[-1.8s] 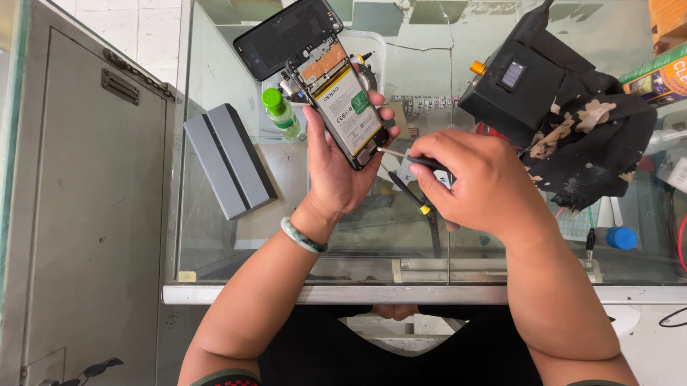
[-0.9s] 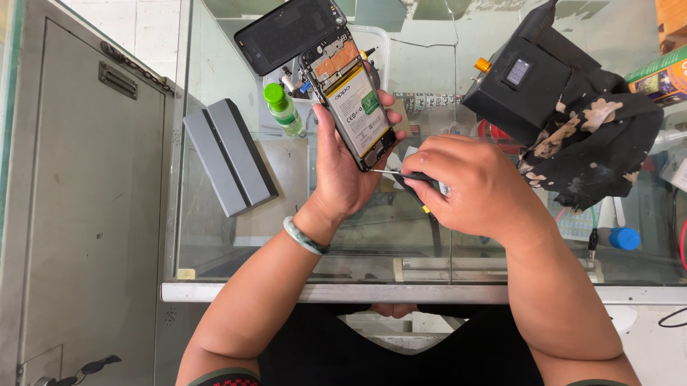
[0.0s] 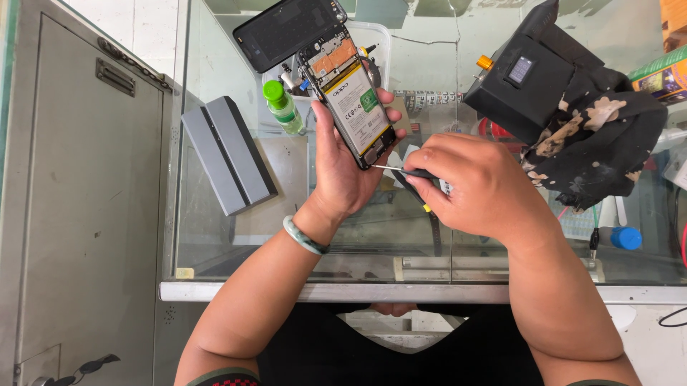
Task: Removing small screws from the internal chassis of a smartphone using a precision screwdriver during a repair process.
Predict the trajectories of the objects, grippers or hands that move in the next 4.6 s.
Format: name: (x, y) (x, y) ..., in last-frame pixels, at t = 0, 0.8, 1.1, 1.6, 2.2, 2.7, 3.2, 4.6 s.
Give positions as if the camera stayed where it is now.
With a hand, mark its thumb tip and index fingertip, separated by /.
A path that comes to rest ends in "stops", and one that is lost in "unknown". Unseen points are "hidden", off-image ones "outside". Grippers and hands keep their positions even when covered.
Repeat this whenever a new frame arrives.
black precision screwdriver: (418, 173) (416, 174) (415, 174) (415, 173) (419, 170) (450, 139) (442, 132) (409, 182)
left hand: (313, 102)/(369, 81) (317, 104)/(375, 84) (318, 103)/(373, 83) (318, 104)/(373, 83) (319, 102)/(377, 91) (396, 131)/(380, 101) (321, 98)/(375, 79) (324, 115)/(390, 105)
right hand: (411, 171)/(415, 172) (412, 173)/(413, 174) (411, 174)/(413, 175) (412, 173)/(416, 173) (412, 171)/(418, 170) (445, 135)/(452, 134) (437, 134)/(435, 118) (395, 169)/(389, 177)

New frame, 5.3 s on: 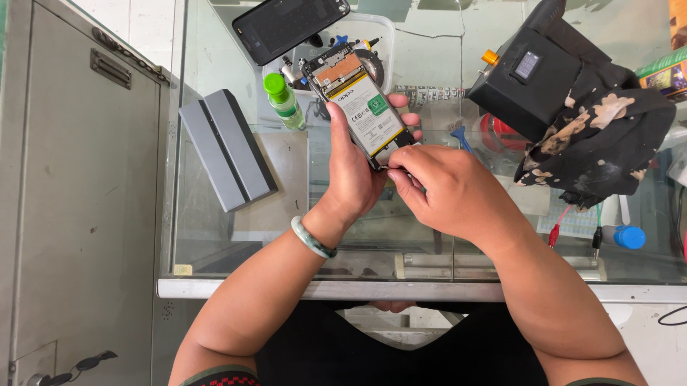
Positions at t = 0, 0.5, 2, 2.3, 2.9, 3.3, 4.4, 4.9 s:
opened Oppo smartphone with exposed battery: (359, 105) (358, 106) (362, 107) (362, 111) (360, 100) (356, 100) (364, 104) (392, 118)
black precision screwdriver: (414, 181) (427, 171) (421, 168) (430, 154) (437, 145) (409, 169) (410, 175) (415, 205)
left hand: (327, 108)/(396, 98) (327, 115)/(396, 98) (328, 119)/(400, 106) (324, 116)/(396, 102) (326, 101)/(382, 81) (320, 99)/(381, 85) (369, 169)/(391, 84) (328, 120)/(436, 99)
right hand: (401, 164)/(395, 173) (398, 162)/(400, 165) (384, 171)/(391, 175) (409, 161)/(401, 156) (433, 150)/(429, 129) (414, 158)/(409, 164) (411, 168)/(419, 175) (421, 191)/(428, 208)

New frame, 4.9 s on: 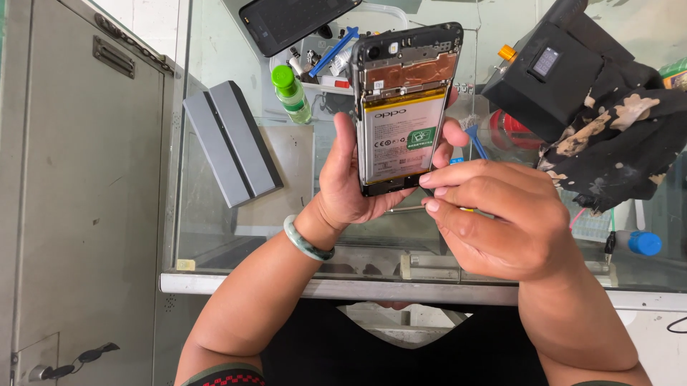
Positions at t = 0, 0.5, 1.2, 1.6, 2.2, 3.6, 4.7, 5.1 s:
opened Oppo smartphone with exposed battery: (404, 116) (389, 103) (392, 105) (393, 105) (385, 99) (391, 108) (397, 114) (395, 115)
black precision screwdriver: (426, 208) (423, 193) (418, 191) (419, 190) (423, 186) (435, 189) stops
left hand: (337, 117)/(451, 97) (340, 106)/(430, 79) (348, 102)/(423, 100) (351, 102)/(423, 98) (354, 111)/(410, 103) (362, 119)/(409, 116) (368, 123)/(414, 121) (365, 121)/(411, 122)
right hand: (433, 193)/(439, 212) (426, 180)/(439, 202) (427, 184)/(430, 197) (424, 181)/(433, 200) (437, 170)/(453, 204) (436, 176)/(476, 209) (432, 180)/(480, 207) (440, 177)/(483, 210)

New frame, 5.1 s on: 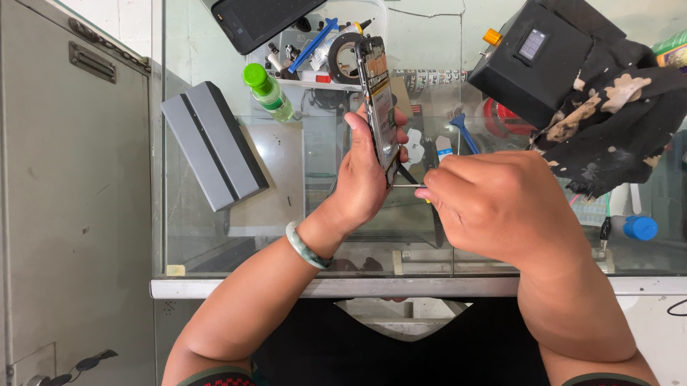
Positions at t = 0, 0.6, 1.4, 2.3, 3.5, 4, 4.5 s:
left hand: (348, 116)/(397, 115) (351, 116)/(398, 116) (352, 116)/(399, 116) (350, 115)/(398, 119) (352, 118)/(398, 120) (353, 122)/(397, 119) (328, 114)/(405, 109)
right hand: (428, 172)/(472, 204) (429, 176)/(471, 201) (425, 169)/(473, 198) (456, 177)/(451, 188) (463, 181)/(465, 213) (470, 199)/(459, 215) (431, 190)/(443, 194)

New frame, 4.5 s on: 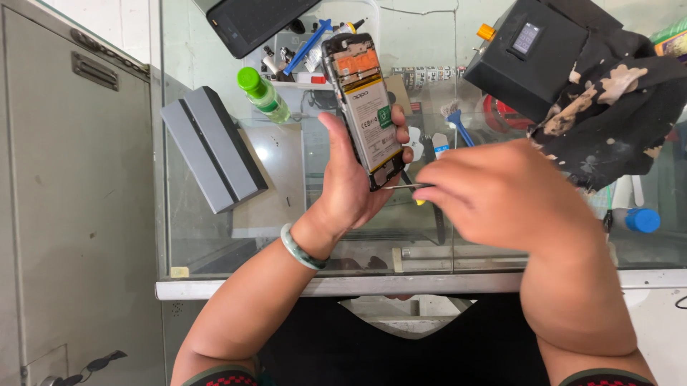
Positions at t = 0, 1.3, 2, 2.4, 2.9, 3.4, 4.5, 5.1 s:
opened Oppo smartphone with exposed battery: (366, 112) (313, 94) (309, 97) (307, 100) (312, 106) (325, 122) (317, 107) (338, 106)
black precision screwdriver: (423, 186) (426, 149) (423, 149) (419, 147) stops
left hand: (319, 114)/(396, 107) (259, 119)/(353, 65) (256, 123)/(354, 78) (259, 134)/(360, 96) (284, 163)/(377, 92) (299, 173)/(366, 98) (289, 150)/(344, 76) (313, 151)/(382, 99)
right hand: (423, 186)/(435, 190) (428, 142)/(426, 146) (421, 141)/(419, 143) (423, 140)/(421, 144) (423, 142)/(424, 146) (422, 147)/(419, 146) (418, 147)/(413, 141) (424, 144)/(418, 141)

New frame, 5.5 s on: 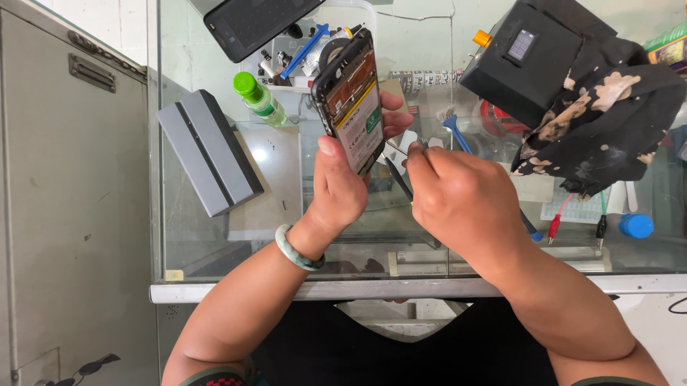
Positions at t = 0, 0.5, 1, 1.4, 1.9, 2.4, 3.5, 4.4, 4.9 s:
opened Oppo smartphone with exposed battery: (351, 107) (366, 110) (376, 114) (372, 115) (313, 95) (332, 102) (313, 102) (319, 101) (319, 102)
black precision screwdriver: (410, 157) (414, 158) (414, 162) (415, 161) (474, 138) (435, 142) (428, 155) (455, 142) (390, 192)
left hand: (325, 144)/(387, 102) (331, 139)/(391, 104) (343, 148)/(398, 105) (339, 154)/(393, 105) (262, 101)/(339, 57) (281, 113)/(362, 72) (259, 112)/(342, 68) (274, 107)/(353, 56) (274, 106)/(345, 60)
right hand: (439, 163)/(420, 163) (418, 152)/(425, 171) (415, 161)/(415, 175) (416, 161)/(409, 172) (464, 125)/(462, 122) (386, 161)/(423, 152) (425, 146)/(425, 146) (441, 138)/(450, 131) (385, 194)/(389, 183)

